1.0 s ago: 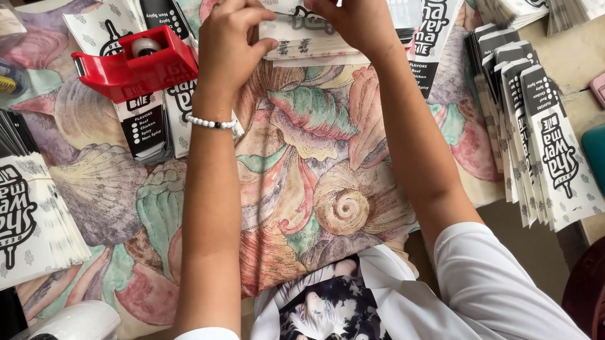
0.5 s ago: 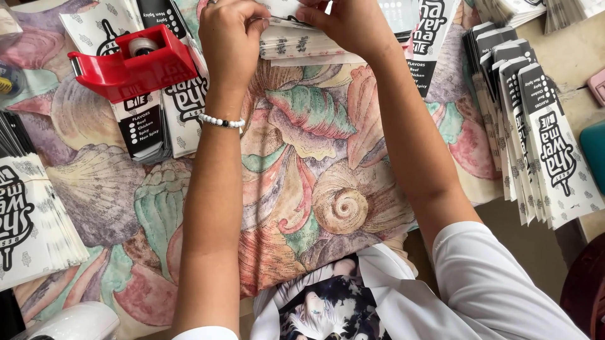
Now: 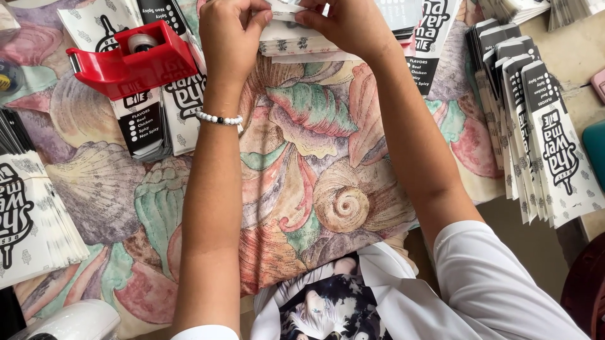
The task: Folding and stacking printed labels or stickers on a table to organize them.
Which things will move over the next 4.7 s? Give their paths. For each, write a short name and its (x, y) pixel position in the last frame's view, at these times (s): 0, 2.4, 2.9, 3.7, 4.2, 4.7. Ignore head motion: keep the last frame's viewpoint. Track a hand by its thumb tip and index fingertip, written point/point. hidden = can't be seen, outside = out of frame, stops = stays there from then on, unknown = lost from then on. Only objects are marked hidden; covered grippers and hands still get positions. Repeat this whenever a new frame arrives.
black-and-white printed shawarma wrapper: (288, 8) (304, 20) (303, 30) (352, 76) (332, 149) (333, 145)
left hand: (272, 12)/(267, 12) (265, 7)/(258, 5) outside (245, 82)/(260, 87) (284, 153)/(278, 127) (286, 147)/(281, 136)

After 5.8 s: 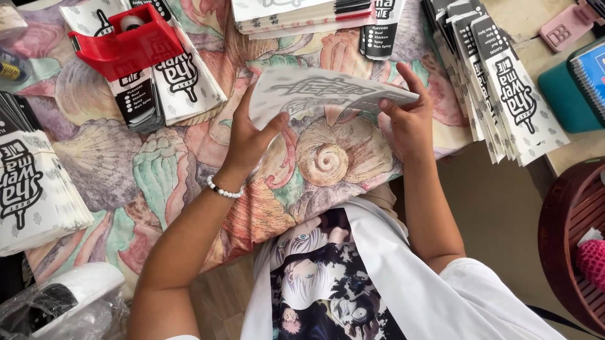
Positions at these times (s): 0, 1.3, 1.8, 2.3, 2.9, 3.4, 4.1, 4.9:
black-and-white printed shawarma wrapper: (329, 94) (329, 87) (321, 92) (313, 89) (334, 144) (334, 157) (333, 160) (333, 164)
left hand: (287, 111)/(282, 88) (283, 108)/(283, 95) (277, 104)/(278, 92) (277, 105)/(280, 94) (278, 108)/(277, 92) (286, 117)/(288, 113) (281, 117)/(281, 117) (290, 123)/(290, 121)
right hand: (381, 100)/(403, 66) (375, 102)/(395, 69) (364, 101)/(389, 70) (349, 67)/(350, 65) (334, 94)/(332, 96) (327, 114)/(326, 113) (330, 117)/(329, 117) (342, 116)/(304, 115)

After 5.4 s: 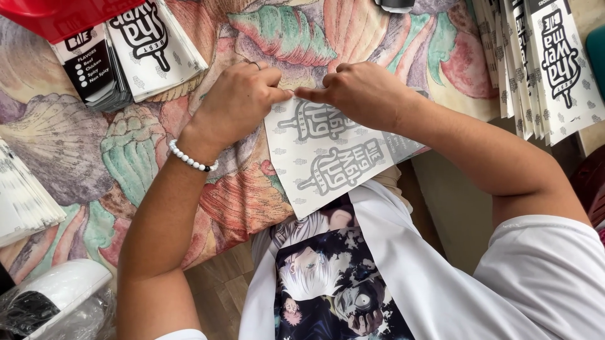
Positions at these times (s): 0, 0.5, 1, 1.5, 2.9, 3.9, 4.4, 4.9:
black-and-white printed shawarma wrapper: (338, 146) (339, 147) (352, 145) (353, 140) (353, 143) (345, 142) (342, 144) (349, 141)
left hand: (284, 100)/(284, 94) (261, 85)/(257, 90) (283, 116)/(298, 91) (290, 118)/(299, 90) (291, 121)/(324, 91) (295, 111)/(300, 95) (295, 116)/(313, 98) (294, 113)/(309, 95)
right hand: (340, 91)/(297, 88) (343, 87)/(296, 88) (354, 85)/(325, 89) (398, 84)/(377, 80) (408, 102)/(387, 93) (374, 111)/(368, 103) (348, 112)/(341, 105) (413, 102)/(403, 95)

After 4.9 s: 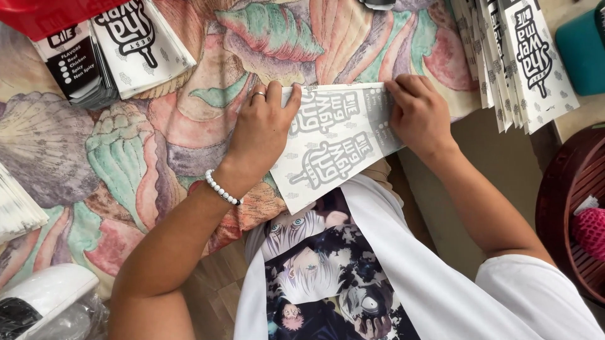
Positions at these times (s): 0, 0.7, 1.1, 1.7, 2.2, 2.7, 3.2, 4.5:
black-and-white printed shawarma wrapper: (336, 135) (334, 136) (335, 137) (370, 126) (375, 51) (357, 98) (341, 76) (342, 87)
left hand: (280, 109)/(295, 90) (281, 108)/(294, 92) (337, 109)/(319, 87) (361, 94)/(353, 92) (339, 72)/(341, 50) (222, 73)/(267, 45) (271, 70)/(267, 63) (286, 120)/(283, 113)
right hand: (395, 95)/(386, 89) (381, 92)/(376, 91) (393, 94)/(382, 87) (462, 95)/(482, 56) (411, 97)/(407, 76) (386, 49)/(397, 43) (332, 35)/(345, 41) (317, 116)/(315, 113)

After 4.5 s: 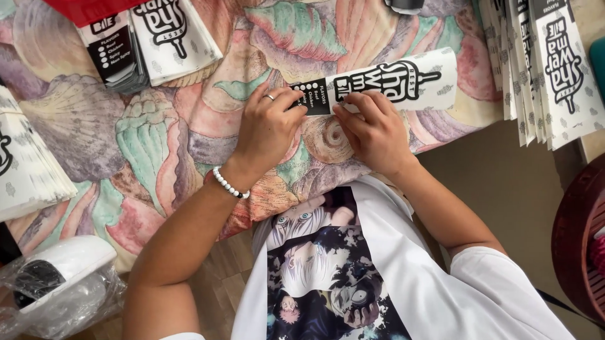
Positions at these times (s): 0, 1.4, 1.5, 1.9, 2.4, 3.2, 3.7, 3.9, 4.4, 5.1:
left hand: (306, 116)/(304, 110) (300, 111)/(307, 114) (299, 110)/(305, 112) (302, 111)/(304, 113) (303, 111)/(316, 114) (304, 115)/(320, 117) (282, 122)/(325, 102) (288, 122)/(324, 103) (300, 114)/(319, 109) (296, 118)/(318, 114)
right hand: (337, 115)/(335, 112) (368, 112)/(365, 111) (372, 114)/(369, 111) (369, 114)/(365, 111) (380, 114)/(375, 110) (413, 103)/(409, 105) (411, 105)/(411, 103) (436, 104)/(423, 100) (402, 109)/(392, 109) (390, 58)/(375, 64)

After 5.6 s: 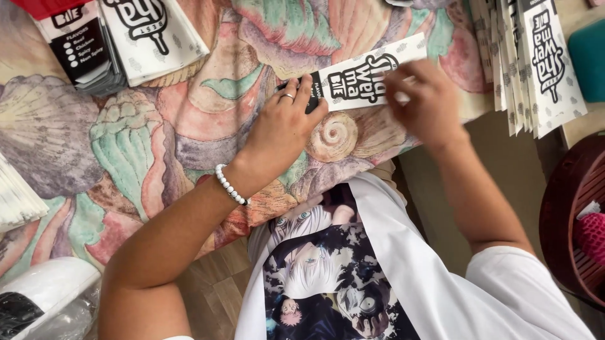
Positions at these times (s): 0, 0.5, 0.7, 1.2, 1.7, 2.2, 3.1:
left hand: (305, 116)/(322, 104) (307, 111)/(320, 108) (306, 107)/(319, 110) (296, 104)/(317, 109) (296, 106)/(319, 110) (298, 115)/(322, 104) (308, 114)/(326, 110)
right hand: (395, 83)/(382, 81) (409, 100)/(398, 101) (415, 97)/(405, 100) (421, 98)/(412, 98) (423, 101)/(413, 100) (410, 84)/(398, 79) (421, 67)/(409, 56)

